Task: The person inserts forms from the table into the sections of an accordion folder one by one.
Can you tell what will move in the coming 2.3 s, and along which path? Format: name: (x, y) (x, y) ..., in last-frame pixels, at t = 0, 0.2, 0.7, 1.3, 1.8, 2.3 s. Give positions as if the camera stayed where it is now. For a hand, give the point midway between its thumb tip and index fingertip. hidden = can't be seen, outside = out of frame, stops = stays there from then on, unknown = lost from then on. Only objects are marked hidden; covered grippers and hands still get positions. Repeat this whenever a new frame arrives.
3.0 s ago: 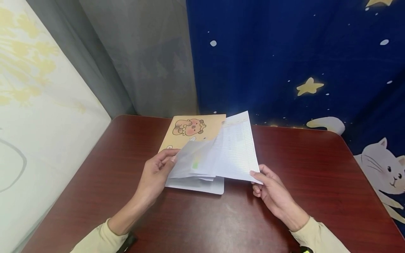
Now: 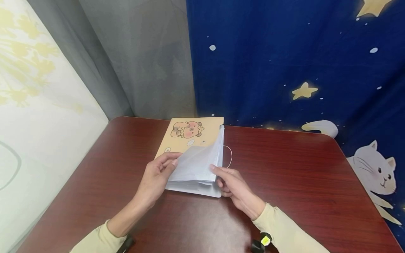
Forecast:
left hand: (177, 159) (177, 159) (179, 161) (185, 170) (192, 181) unknown
right hand: (207, 172) (210, 173) (217, 183) (222, 191) (227, 191) unknown

